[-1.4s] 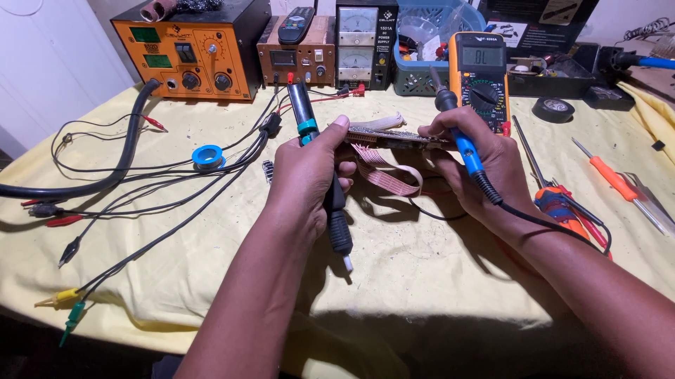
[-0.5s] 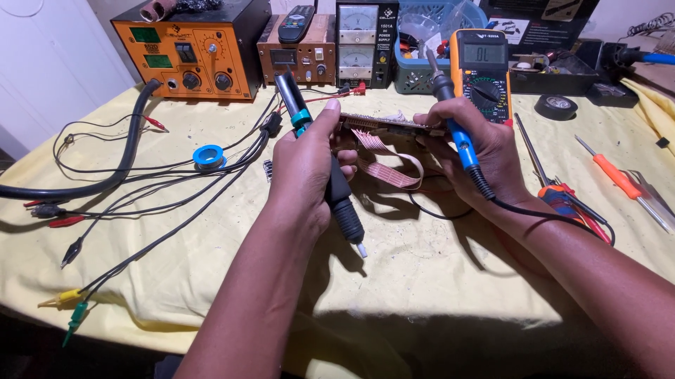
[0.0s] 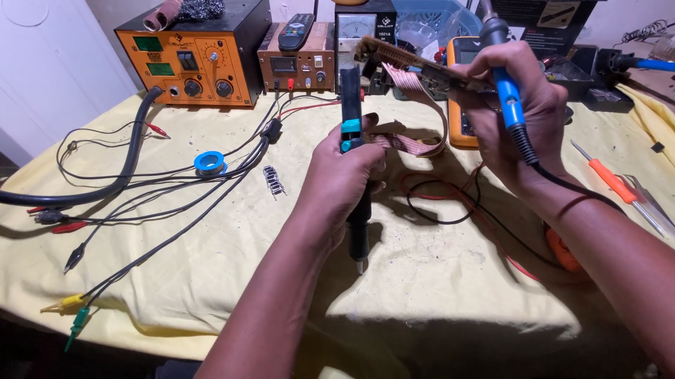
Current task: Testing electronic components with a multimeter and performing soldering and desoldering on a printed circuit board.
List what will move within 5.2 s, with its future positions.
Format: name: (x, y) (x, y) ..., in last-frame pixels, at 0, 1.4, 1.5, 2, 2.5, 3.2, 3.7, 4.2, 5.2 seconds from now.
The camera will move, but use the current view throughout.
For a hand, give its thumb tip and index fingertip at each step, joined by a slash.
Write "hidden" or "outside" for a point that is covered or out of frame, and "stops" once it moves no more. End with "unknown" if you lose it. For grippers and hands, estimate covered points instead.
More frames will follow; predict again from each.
green circuit board with ribbon cable: (417, 65) (421, 110) (415, 118) (398, 153) (396, 162) (399, 163) (396, 178) (400, 183) (403, 185)
blue-handled soldering iron: (505, 86) (495, 129) (487, 136) (464, 171) (467, 183) (478, 180) (483, 200) (540, 160) (555, 135)
black and teal desoldering pump: (354, 168) (321, 199) (318, 207) (319, 240) (314, 230) (320, 194) (316, 205) (311, 206) (320, 103)
left hand: (382, 152)/(382, 130) (383, 200)/(360, 217) (377, 210)/(354, 224) (364, 279)/(344, 272) (360, 240)/(347, 251) (349, 187)/(348, 195) (348, 210)/(349, 223) (352, 198)/(346, 213) (330, 74)/(283, 56)
right hand: (448, 78)/(474, 74) (458, 122)/(465, 114) (449, 131)/(457, 121) (436, 171)/(433, 157) (436, 199)/(434, 174) (436, 197)/(442, 171) (435, 222)/(450, 197) (497, 158)/(497, 109) (525, 123)/(505, 156)

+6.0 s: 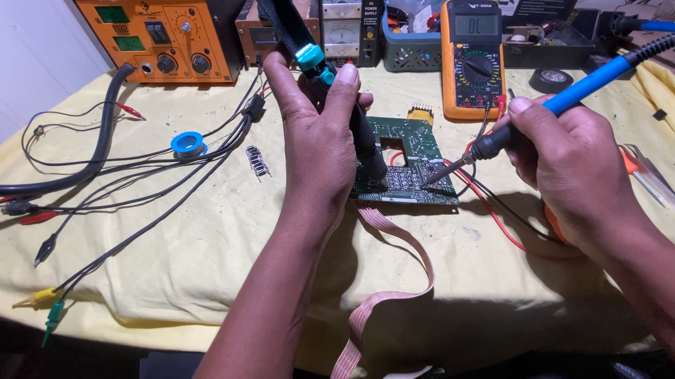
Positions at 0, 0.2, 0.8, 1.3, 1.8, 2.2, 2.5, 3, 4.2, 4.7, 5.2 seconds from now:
blue-handled soldering iron: (548, 108) (547, 108) (525, 103) (526, 101) (527, 100) (528, 100) (543, 97) (531, 101) (531, 97) (524, 99) (537, 98)
left hand: (346, 66)/(311, 50) (346, 67)/(311, 51) (351, 68)/(305, 43) (348, 70)/(301, 44) (351, 70)/(307, 45) (348, 70)/(312, 51) (346, 69)/(307, 50) (345, 70)/(301, 46) (346, 70)/(293, 46) stops
right hand: (516, 100)/(491, 137) (511, 101)/(491, 133) (489, 100)/(478, 139) (493, 105)/(480, 133) (493, 106)/(477, 133) (495, 104)/(481, 131) (508, 98)/(500, 123) (498, 103)/(486, 132) (498, 99)/(490, 125) (492, 100)/(479, 129) (504, 98)/(489, 129)

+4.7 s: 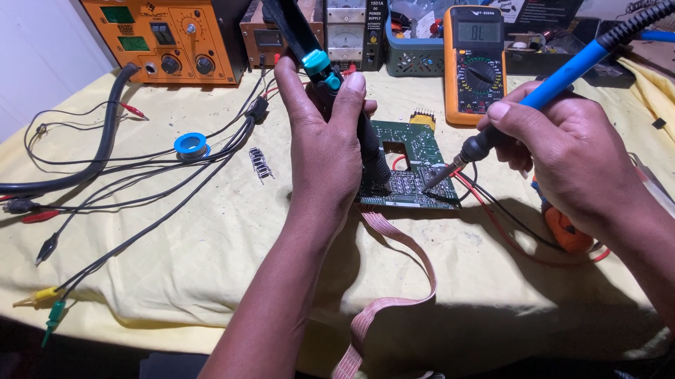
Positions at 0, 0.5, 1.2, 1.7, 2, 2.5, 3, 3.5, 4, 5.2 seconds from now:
blue-handled soldering iron: (527, 106) (541, 106) (544, 103) (532, 109) (527, 109) (515, 108) (512, 107) (524, 105) (521, 107) (529, 101)
right hand: (496, 107)/(483, 135) (508, 106)/(493, 135) (509, 104)/(496, 135) (501, 109)/(493, 136) (493, 109)/(488, 139) (482, 110)/(475, 137) (476, 110)/(466, 138) (491, 107)/(482, 133) (486, 110)/(479, 137) (494, 102)/(486, 130)

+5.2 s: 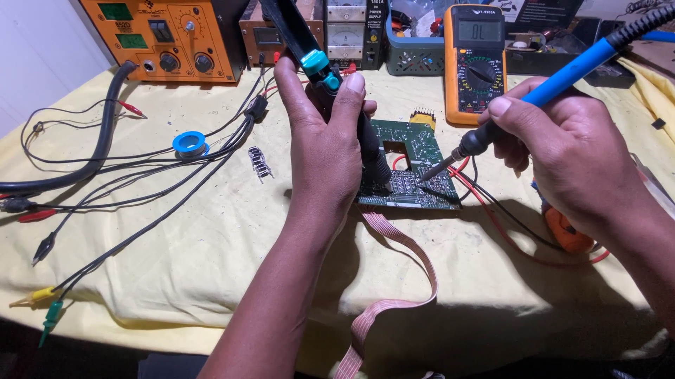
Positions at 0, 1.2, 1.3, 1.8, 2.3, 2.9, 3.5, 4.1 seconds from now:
black and teal desoldering pump: (335, 97) (335, 97) (335, 96) (335, 96) (335, 97) (339, 95) (349, 96) (377, 91)
left hand: (353, 77)/(298, 51) (353, 78)/(301, 50) (352, 77)/(300, 50) (353, 76)/(303, 49) (354, 77)/(296, 50) (356, 74)/(323, 57) (345, 68)/(350, 75) (386, 71)/(379, 62)

